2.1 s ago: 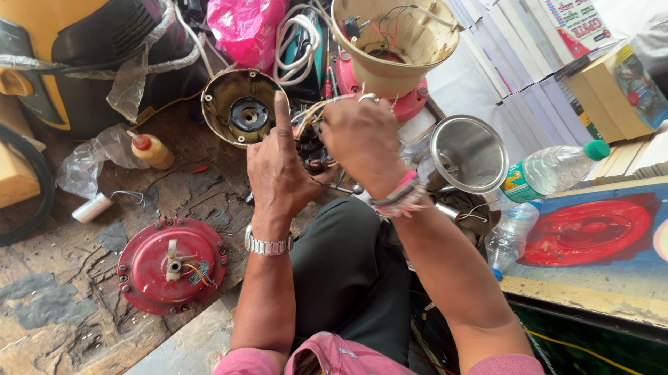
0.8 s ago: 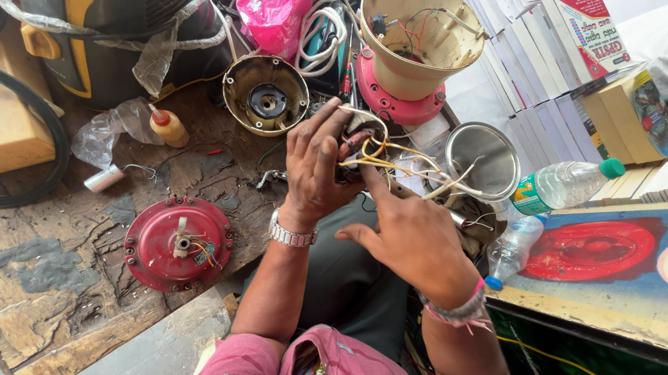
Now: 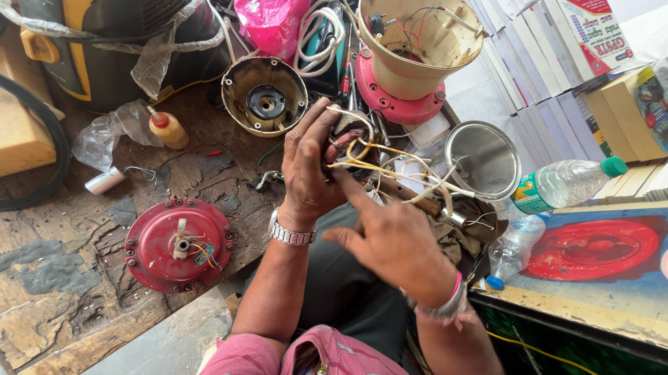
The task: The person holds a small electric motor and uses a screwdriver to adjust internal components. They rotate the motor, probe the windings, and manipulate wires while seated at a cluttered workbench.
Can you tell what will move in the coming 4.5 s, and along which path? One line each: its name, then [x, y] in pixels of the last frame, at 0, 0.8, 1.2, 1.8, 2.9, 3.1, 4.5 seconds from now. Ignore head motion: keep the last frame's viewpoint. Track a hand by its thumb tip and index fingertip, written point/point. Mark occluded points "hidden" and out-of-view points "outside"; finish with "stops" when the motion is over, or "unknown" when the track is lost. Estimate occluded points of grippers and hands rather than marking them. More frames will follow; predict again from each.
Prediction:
orange-handled screwdriver: [361, 140] [361, 140] [361, 140] [361, 140] [361, 140] [361, 139] [389, 140]
left hand: [356, 146]/[318, 121] [257, 154]/[329, 92] [245, 136]/[335, 90] [253, 146]/[335, 97] [208, 145]/[274, 116] [208, 145]/[273, 116] [178, 155]/[250, 119]
right hand: [324, 235]/[341, 167] [362, 252]/[361, 237] [331, 232]/[336, 216] [279, 223]/[303, 152] [364, 152]/[376, 144] [342, 155]/[365, 134] [330, 174]/[334, 162]

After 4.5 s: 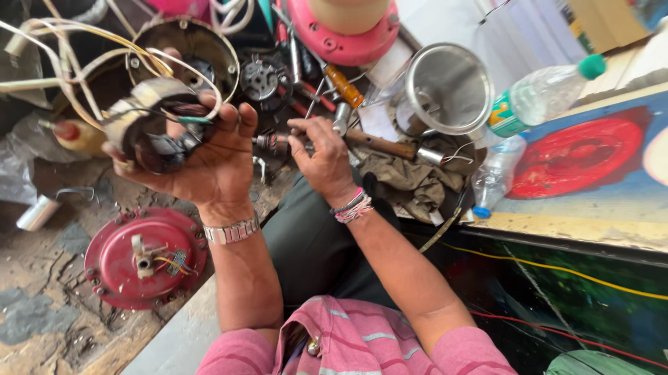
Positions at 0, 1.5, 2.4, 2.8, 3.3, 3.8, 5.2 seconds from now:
long red and green screwdriver: hidden hidden [346, 114] [454, 158] [393, 179] [399, 177] [381, 178]
left hand: [109, 166]/[177, 103] [167, 117]/[209, 67] [176, 110]/[221, 43] [178, 116]/[237, 45] [197, 119]/[262, 41] [201, 122]/[262, 46] [206, 118]/[265, 72]
right hand: [294, 139]/[294, 124] [288, 52]/[290, 35] [310, 107]/[314, 103] [376, 149]/[401, 130] [318, 154]/[346, 150] [325, 154]/[353, 148] [306, 153]/[322, 147]

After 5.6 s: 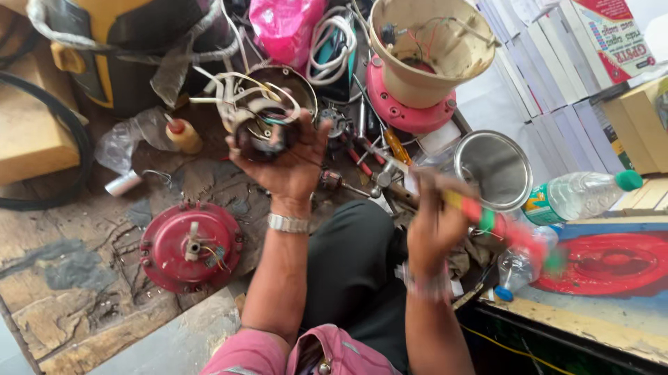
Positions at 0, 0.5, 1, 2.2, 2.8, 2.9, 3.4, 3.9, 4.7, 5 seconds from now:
long red and green screwdriver: [475, 211] [373, 136] [373, 136] [373, 136] [373, 136] [371, 138] [435, 160] [417, 175] [462, 226] [432, 205]
left hand: [227, 151]/[273, 110] [259, 135]/[317, 95] [267, 133]/[303, 94] [295, 137]/[303, 92] [291, 136]/[299, 93] [291, 133]/[301, 93] [269, 125]/[315, 105] [271, 123]/[320, 107] [285, 128]/[336, 109] [289, 130]/[335, 110]
right hand: [425, 175]/[437, 180] [394, 151]/[423, 124] [344, 197]/[354, 179] [324, 162]/[318, 137] [376, 153]/[386, 139] [361, 153]/[377, 134] [435, 160]/[447, 149] [381, 168]/[382, 164] [392, 173]/[402, 170] [386, 175]/[398, 172]

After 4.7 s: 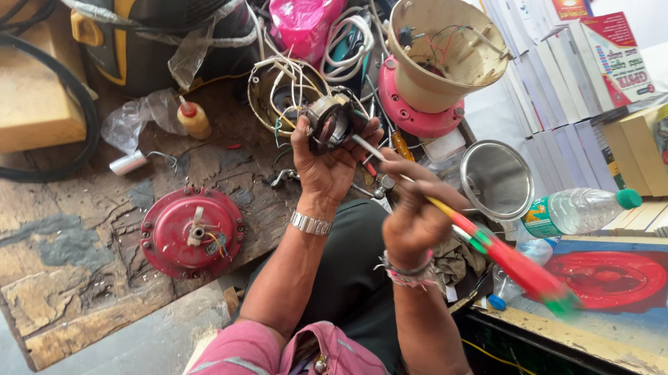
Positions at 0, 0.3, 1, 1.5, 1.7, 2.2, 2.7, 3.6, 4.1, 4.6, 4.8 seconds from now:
long red and green screwdriver: [470, 230] [441, 208] [467, 179] [507, 222] [481, 197] [502, 154] [475, 228] [478, 251] [487, 252] [488, 252] [487, 242]
left hand: [295, 121]/[347, 107] [299, 124]/[346, 109] [313, 126]/[350, 108] [312, 134]/[340, 93] [317, 138]/[341, 97] [315, 137]/[351, 105] [305, 123]/[360, 117] [312, 128]/[360, 120] [313, 127]/[365, 118] [320, 130]/[364, 119] [314, 133]/[357, 123]
right hand: [401, 174]/[411, 172] [395, 175]/[407, 174] [397, 156]/[413, 154] [419, 170]/[445, 174] [409, 161]/[428, 163] [421, 145]/[437, 143] [415, 185]/[434, 189] [418, 189]/[435, 195] [416, 186]/[432, 190] [415, 185]/[431, 189] [419, 183]/[436, 192]

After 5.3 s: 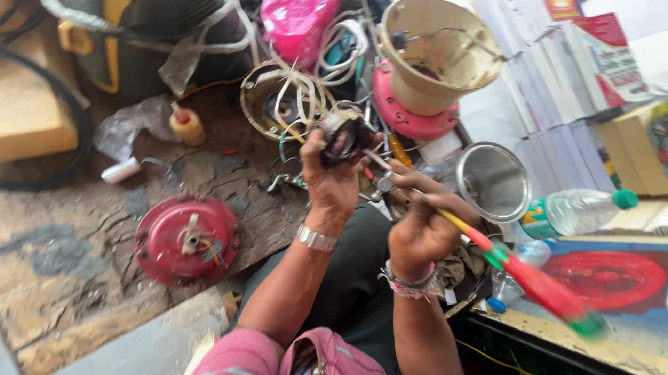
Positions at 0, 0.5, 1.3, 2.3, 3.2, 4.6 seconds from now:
long red and green screwdriver: [485, 246] [489, 250] [459, 220] [460, 212] [475, 226] [464, 226]
left hand: [314, 137]/[347, 120] [316, 139]/[341, 119] [315, 139]/[338, 120] [315, 137]/[344, 122] [321, 142]/[340, 108] [320, 147]/[331, 118]
right hand: [415, 186]/[430, 190] [416, 187]/[430, 192] [405, 182]/[419, 184] [404, 177]/[415, 180] [407, 179]/[422, 182] [402, 179]/[417, 184]

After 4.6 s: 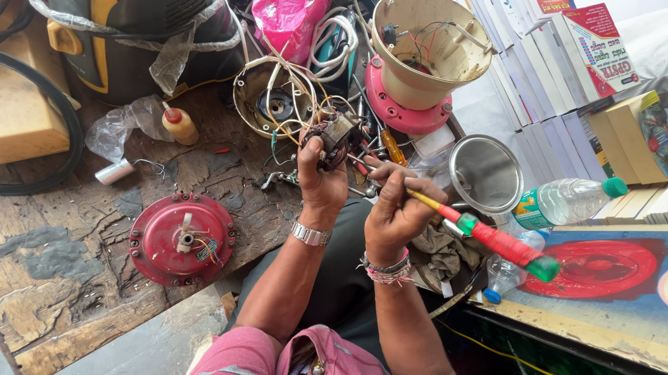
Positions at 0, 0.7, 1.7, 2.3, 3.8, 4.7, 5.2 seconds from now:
long red and green screwdriver: [457, 218] [476, 211] [456, 208] [435, 214] [446, 198] [413, 215] [421, 217]
left hand: [314, 143]/[324, 114] [313, 137]/[328, 108] [309, 135]/[329, 108] [287, 127]/[332, 108] [289, 133]/[354, 119] [288, 135]/[345, 121] [291, 134]/[353, 123]
right hand: [395, 173]/[410, 178] [405, 171]/[420, 172] [390, 169]/[405, 170] [377, 173]/[389, 174] [384, 158]/[398, 152] [353, 176]/[364, 170] [358, 177]/[367, 173]

